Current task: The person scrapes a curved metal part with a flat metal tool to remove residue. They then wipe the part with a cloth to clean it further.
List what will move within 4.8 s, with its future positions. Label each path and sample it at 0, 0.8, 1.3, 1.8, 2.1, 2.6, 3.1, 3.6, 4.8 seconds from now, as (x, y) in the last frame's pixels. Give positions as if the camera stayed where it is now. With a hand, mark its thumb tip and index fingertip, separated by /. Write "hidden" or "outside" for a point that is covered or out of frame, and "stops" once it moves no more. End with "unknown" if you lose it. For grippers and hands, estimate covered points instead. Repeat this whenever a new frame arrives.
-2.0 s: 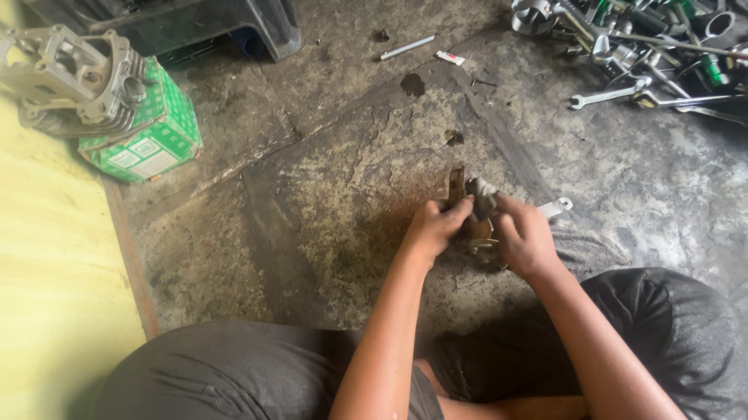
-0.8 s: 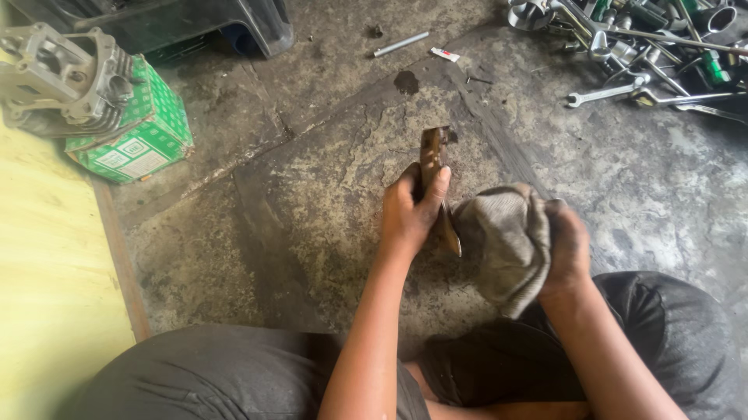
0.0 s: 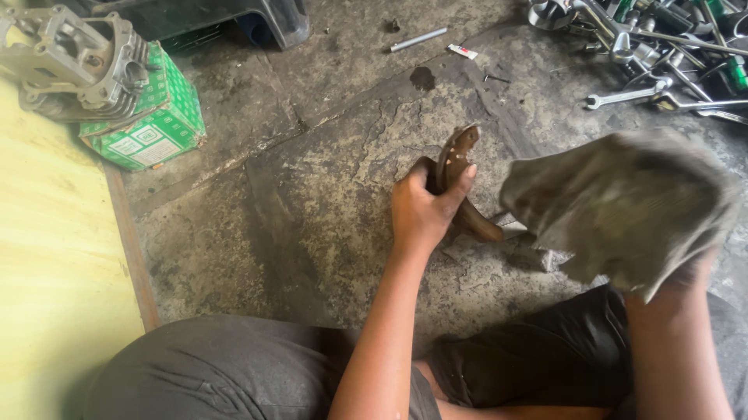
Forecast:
curved metal brake shoe: (456, 187) (477, 194) (528, 186) (547, 189) (550, 188) (533, 194) (475, 202) (465, 188) (533, 205)
grey cloth rag: (619, 210) (508, 213) (506, 251) (521, 247) (536, 243) (555, 230) (575, 211) (556, 210) (547, 216)
left hand: (470, 171)/(453, 184) (492, 188)/(474, 209) (507, 180)/(509, 209) (529, 189)/(521, 219) (533, 192)/(516, 228) (514, 186)/(500, 235) (445, 165)/(477, 189) (441, 163)/(472, 181) (525, 190)/(532, 162)
right hand: (698, 187)/(646, 176) (492, 248)/(486, 238) (508, 224)/(504, 224) (544, 212)/(531, 214) (568, 208)/(541, 221) (593, 184)/(580, 190) (632, 182)/(598, 178) (568, 201)/(558, 185) (530, 214)/(525, 205)

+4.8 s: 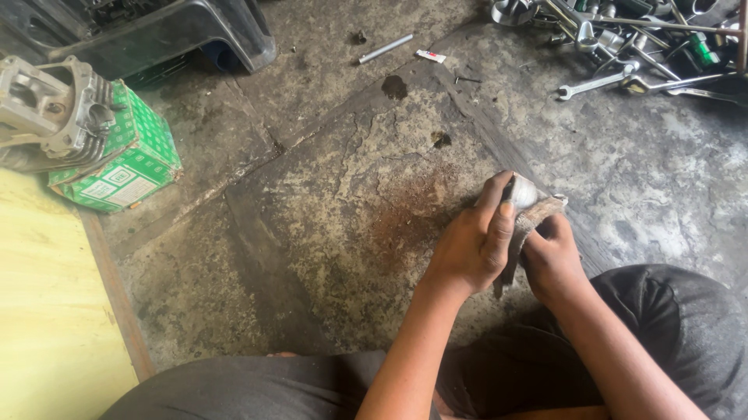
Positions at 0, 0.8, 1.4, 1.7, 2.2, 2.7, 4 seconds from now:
curved metal brake shoe: (514, 216) (502, 192) (482, 211) (493, 224) (470, 226) (470, 199) (578, 265)
grey cloth rag: (532, 219) (519, 232) (585, 194) (535, 207) (538, 213) (518, 208) (485, 232)
left hand: (504, 205)/(510, 170) (503, 205)/(507, 245) (456, 197)/(451, 235) (483, 207)/(476, 236) (451, 201)/(471, 222) (498, 212)/(493, 194) (572, 310)/(579, 270)
right hand: (515, 220)/(510, 210) (551, 199)/(534, 211) (604, 202)/(583, 203) (525, 216)/(511, 213) (551, 217)/(541, 209) (508, 230)/(501, 223) (482, 256)/(472, 244)

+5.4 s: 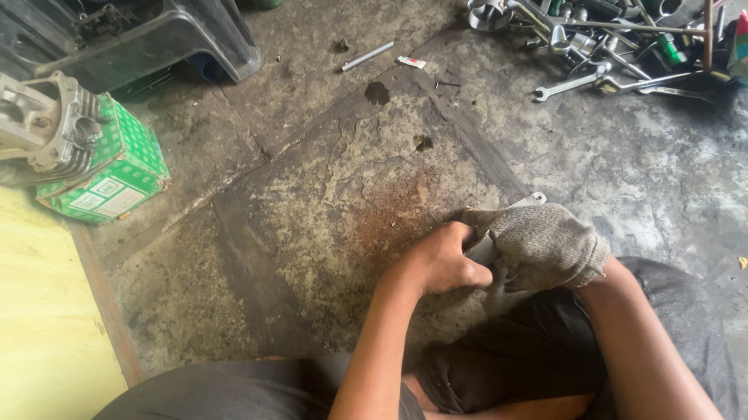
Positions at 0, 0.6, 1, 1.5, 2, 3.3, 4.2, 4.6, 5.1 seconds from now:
curved metal brake shoe: (482, 250) (488, 252) (506, 251) (501, 235) (484, 225) (431, 222) (421, 216) (443, 202) (473, 206)
grey cloth rag: (540, 245) (531, 244) (542, 237) (552, 226) (554, 220) (533, 228) (508, 245) (491, 258) (509, 246)
left hand: (480, 278)/(480, 264) (483, 280)/(466, 274) (495, 282)/(487, 275) (494, 263)/(490, 251) (488, 251)/(479, 247) (418, 184)/(433, 186) (414, 184)/(395, 157) (454, 186)/(455, 170) (477, 198)/(479, 179)
right hand: (497, 254)/(485, 221) (490, 242)/(475, 221) (515, 235)/(509, 215) (515, 194)/(515, 202) (569, 179)/(554, 180) (481, 227)/(487, 204) (468, 280)/(459, 214) (466, 270)/(453, 252) (488, 253)/(477, 231)

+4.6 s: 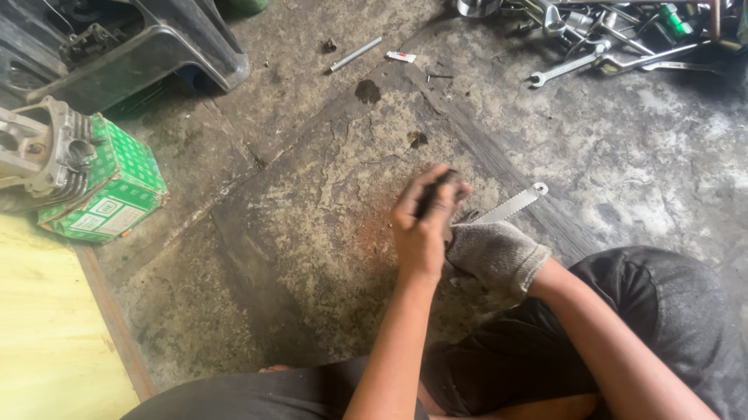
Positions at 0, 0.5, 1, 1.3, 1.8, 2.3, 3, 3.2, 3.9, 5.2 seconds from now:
curved metal brake shoe: (438, 204) (469, 207) (474, 194) (464, 200) (475, 196) (473, 202) (457, 195) (481, 190) (416, 218) (425, 230)
grey cloth rag: (493, 257) (512, 244) (512, 240) (499, 240) (501, 244) (503, 244) (491, 245) (510, 243) (525, 238) (533, 266)
left hand: (448, 187)/(449, 170) (473, 198)/(474, 178) (462, 190)/(472, 175) (457, 187)/(471, 180) (461, 189)/(471, 177) (463, 192)/(476, 182) (454, 186)/(465, 173) (469, 187)/(485, 177) (394, 182)/(432, 169) (412, 182)/(449, 181)
right hand: (467, 270)/(453, 252) (489, 252)/(478, 229) (473, 220)/(474, 223) (459, 227)/(459, 228) (464, 218)/(457, 223) (471, 212)/(463, 211) (461, 241)/(450, 225) (475, 212)/(476, 198) (479, 208)/(478, 182) (548, 207)/(518, 204)

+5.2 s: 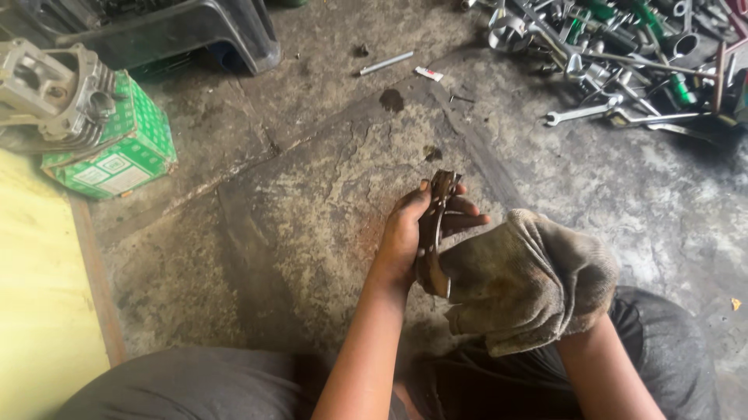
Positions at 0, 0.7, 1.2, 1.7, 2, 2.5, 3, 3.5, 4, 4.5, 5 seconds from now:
curved metal brake shoe: (432, 233) (433, 233) (440, 233) (433, 241) (433, 240) (434, 245) (438, 230) (435, 245) (436, 245) (466, 269) (516, 273)
grey cloth rag: (532, 280) (538, 254) (499, 264) (495, 287) (489, 300) (498, 262) (481, 274) (535, 276) (526, 236) (506, 247) (547, 228)
left hand: (427, 185)/(462, 190) (425, 181)/(465, 188) (433, 189)/(468, 191) (430, 194)/(461, 211) (431, 194)/(462, 211) (433, 192)/(444, 205) (434, 191)/(451, 209) (433, 184)/(445, 197) (429, 186)/(438, 194) (484, 211)/(489, 208) (506, 212)/(513, 223)
right hand: (553, 226)/(525, 220) (545, 198)/(521, 201) (456, 224)/(436, 224) (458, 310)/(437, 254) (440, 305)/(443, 283) (459, 237)/(455, 221) (463, 319)/(440, 265) (507, 231)/(491, 255) (500, 195)/(501, 186) (472, 254)/(470, 242) (519, 235)/(520, 224)

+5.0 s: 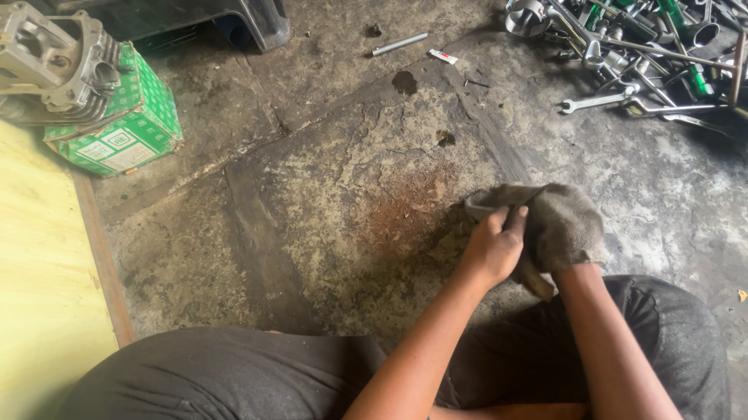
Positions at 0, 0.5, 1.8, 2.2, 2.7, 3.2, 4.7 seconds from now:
curved metal brake shoe: (528, 268) (543, 270) (524, 236) (503, 224) (497, 235) (498, 235) (473, 207)
grey cloth rag: (559, 224) (563, 216) (560, 225) (542, 227) (538, 226) (537, 230) (538, 218)
left hand: (522, 206)/(526, 218) (526, 227)/(504, 225) (520, 248)/(494, 209) (512, 229)/(485, 193) (504, 236)/(483, 214) (499, 240)/(484, 227) (484, 187)/(476, 188)
right hand: (529, 230)/(530, 219) (550, 199)/(561, 191) (526, 219)/(524, 216) (521, 226)/(525, 224) (505, 239)/(508, 203) (503, 232)/(497, 218) (553, 185)/(539, 180)

